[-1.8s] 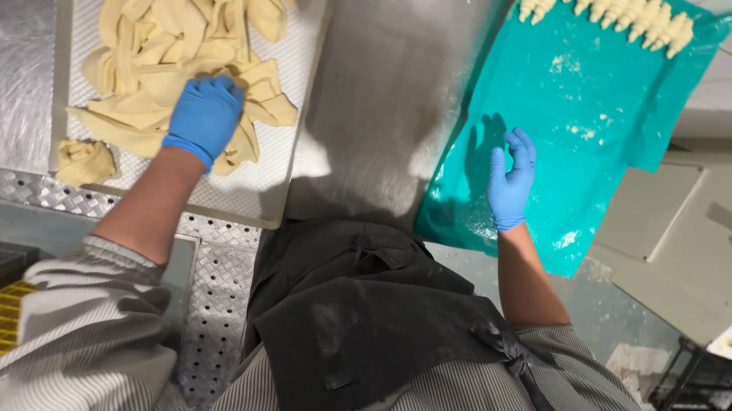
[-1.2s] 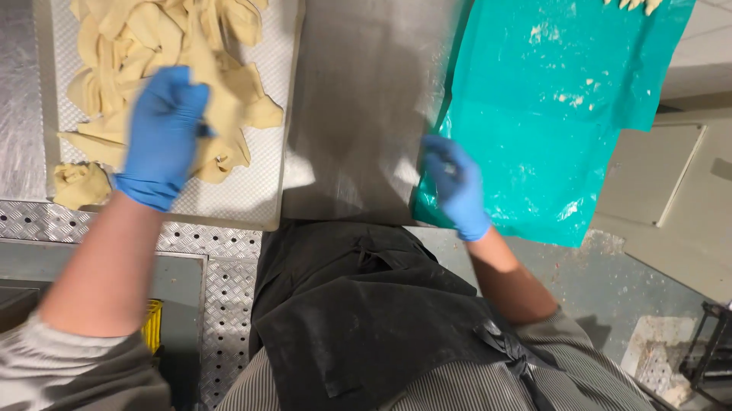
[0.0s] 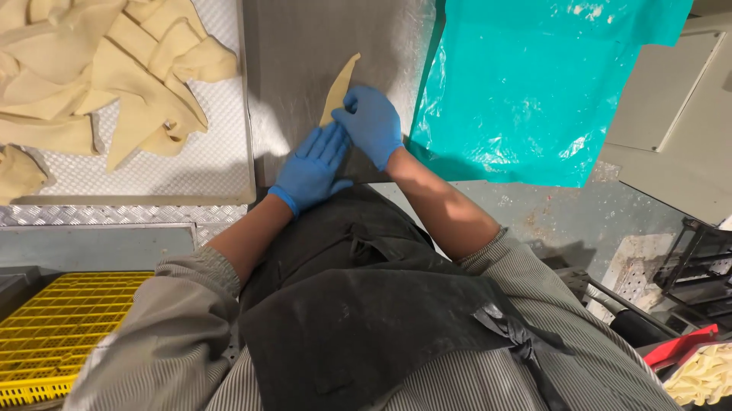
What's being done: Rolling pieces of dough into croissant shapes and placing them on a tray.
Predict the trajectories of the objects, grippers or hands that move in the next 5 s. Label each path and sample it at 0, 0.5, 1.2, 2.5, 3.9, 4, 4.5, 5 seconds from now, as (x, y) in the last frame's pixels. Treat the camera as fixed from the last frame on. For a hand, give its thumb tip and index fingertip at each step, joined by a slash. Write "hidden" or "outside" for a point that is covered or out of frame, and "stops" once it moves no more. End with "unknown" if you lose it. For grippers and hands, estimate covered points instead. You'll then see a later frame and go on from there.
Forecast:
dough triangle for a croissant: (337, 96) (340, 87) (343, 79) (340, 90) (401, 182) (416, 188) (442, 191) (459, 194)
left hand: (352, 184)/(347, 136) (355, 186)/(351, 136) (355, 177)/(354, 135) (331, 152)/(336, 121) (355, 202)/(362, 182) (358, 208)/(364, 188) (373, 206)/(379, 182) (396, 191)/(401, 172)
right hand: (338, 113)/(349, 106) (340, 70)/(352, 41) (371, 14)/(374, 13) (342, 155)/(344, 120) (424, 194)/(399, 157) (437, 201)/(412, 161) (465, 213)/(436, 173) (482, 212)/(454, 173)

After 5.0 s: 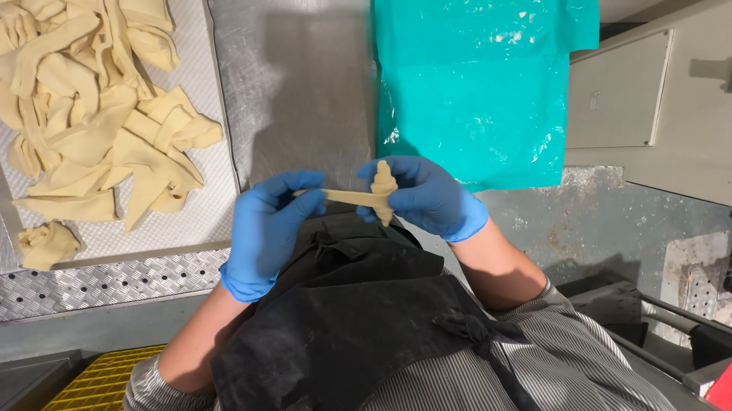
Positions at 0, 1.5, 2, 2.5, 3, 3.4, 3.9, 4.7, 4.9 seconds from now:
dough triangle for a croissant: (382, 194) (398, 106) outside outside outside outside hidden hidden hidden
dough triangle for a croissant: (198, 134) (198, 134) (198, 134) (198, 134) (239, 130) (280, 120) (350, 145) (358, 134) (340, 130)
left hand: (318, 196)/(323, 181) (300, 181)/(294, 160) (248, 189)/(249, 175) (252, 153)/(223, 120) (287, 116)/(273, 95) (339, 115)/(336, 108) (357, 147)/(347, 127) (352, 151)/(370, 151) (349, 147)/(356, 138)
right hand: (393, 201)/(366, 175) (419, 93)/(400, 76) outside outside (481, 104)/(492, 86) (490, 131)/(500, 112) (380, 110)/(357, 115) (380, 140)/(376, 121) (381, 147)/(369, 139)

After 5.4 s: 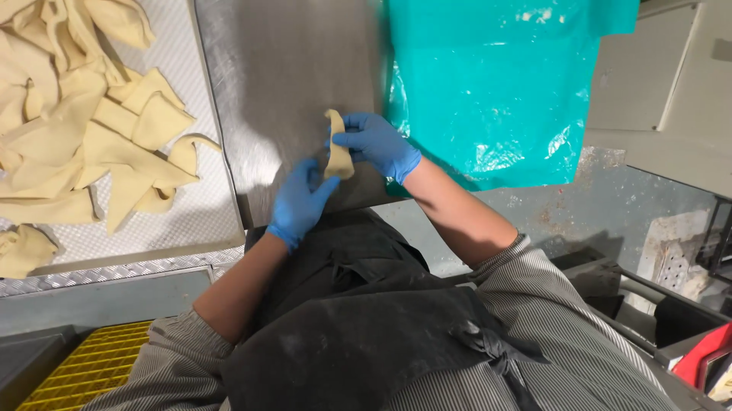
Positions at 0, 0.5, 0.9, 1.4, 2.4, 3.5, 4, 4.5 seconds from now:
dough triangle for a croissant: (337, 151) (336, 131) (328, 109) (331, 131) (325, 122) (316, 99) (350, 179) (424, 209)
left hand: (334, 180)/(323, 162) (355, 204)/(354, 164) (357, 207)/(356, 164) (324, 181)/(325, 165) (328, 186)/(326, 153) (298, 176)/(278, 141) (333, 200)/(333, 180) (357, 214)/(366, 199)
right hand: (336, 134)/(329, 128) (331, 127)/(329, 118) (316, 44)/(316, 47) (345, 168)/(345, 154) (337, 191)/(341, 153) (331, 150)/(314, 118) (363, 175)/(346, 163) (437, 217)/(412, 180)

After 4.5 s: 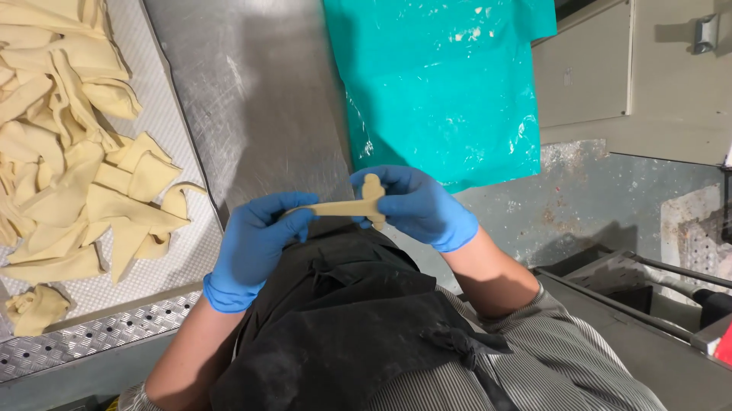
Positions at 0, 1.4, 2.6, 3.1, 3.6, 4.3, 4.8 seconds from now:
dough triangle for a croissant: (366, 203) (366, 199) outside outside hidden hidden hidden
dough triangle for a croissant: (151, 177) (151, 177) (151, 177) (128, 158) (107, 178) (273, 170) (310, 154)
dough triangle for a croissant: hidden hidden hidden hidden (114, 182) (283, 173) (251, 176)
left hand: (311, 217)/(320, 204) (322, 214)/(330, 200) (224, 218)/(218, 201) (172, 179)/(135, 157) (113, 189)/(89, 184) (286, 197)/(260, 176) (211, 187)/(222, 172)
right hand: (381, 209)/(356, 182) (378, 202)/(357, 176) outside (411, 49)/(413, 39) (382, 100)/(379, 87) (306, 177)/(293, 179) (349, 147)/(333, 150)

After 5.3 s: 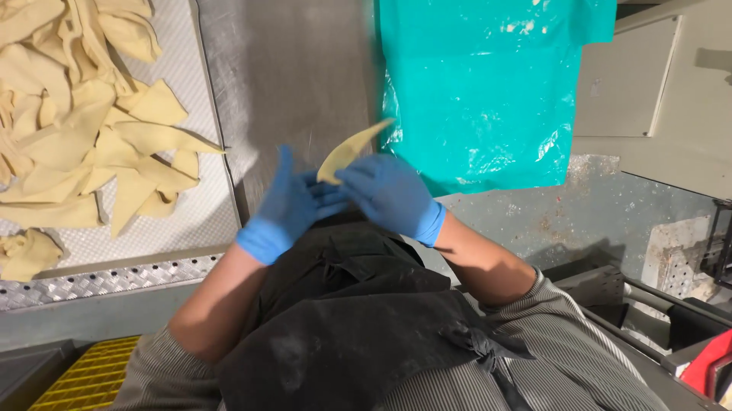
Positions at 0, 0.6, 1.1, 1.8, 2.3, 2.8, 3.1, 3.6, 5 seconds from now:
dough triangle for a croissant: (347, 153) (337, 153) (323, 139) (313, 122) (313, 133) (309, 130) (310, 123) (303, 114) (400, 214)
left hand: (294, 158)/(326, 169) (301, 177)/(302, 170) (348, 221)/(351, 181) (345, 221)/(352, 183) (317, 182)/(313, 178) (320, 207)/(316, 175) (318, 194)/(316, 164) (281, 192)/(258, 160) (317, 221)/(326, 201)
right hand: (344, 193)/(341, 173) (339, 140)/(332, 135) (318, 129)/(315, 125) (334, 47)/(329, 46) (336, 181)/(328, 170) (331, 207)/(327, 176) (332, 194)/(326, 165) (317, 174)/(306, 142) (415, 211)/(390, 175)

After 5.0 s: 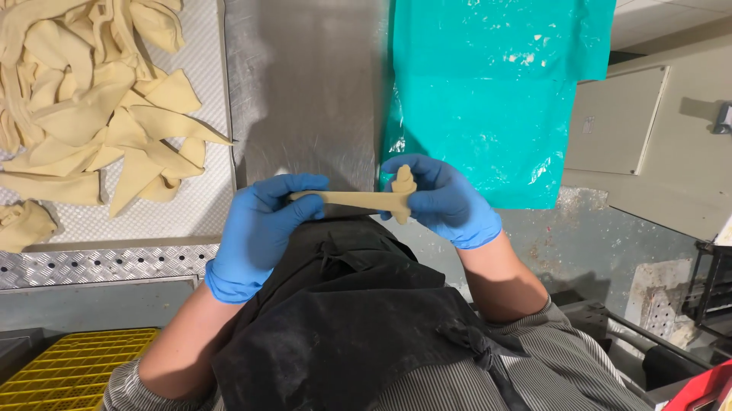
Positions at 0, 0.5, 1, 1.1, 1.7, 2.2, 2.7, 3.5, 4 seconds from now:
dough triangle for a croissant: (396, 198) (401, 187) (407, 189) (406, 184) (404, 179) (460, 100) outside outside hidden
dough triangle for a croissant: (172, 124) (172, 124) (172, 124) (172, 124) (172, 124) (172, 124) (172, 124) (198, 124) (272, 138)
left hand: (318, 204)/(328, 187) (338, 195)/(345, 178) (347, 197)/(354, 181) (348, 196)/(354, 181) (355, 187)/(362, 177) (318, 171)/(311, 137) (261, 167)/(250, 145) (193, 117)/(192, 98) (267, 156)/(264, 142)
right hand: (410, 205)/(388, 170) (407, 204)/(384, 171) (413, 204)/(387, 171) (414, 204)/(387, 168) (406, 192)/(383, 160) (457, 100)/(436, 84) outside (437, 118)/(443, 93) (361, 158)/(349, 156)

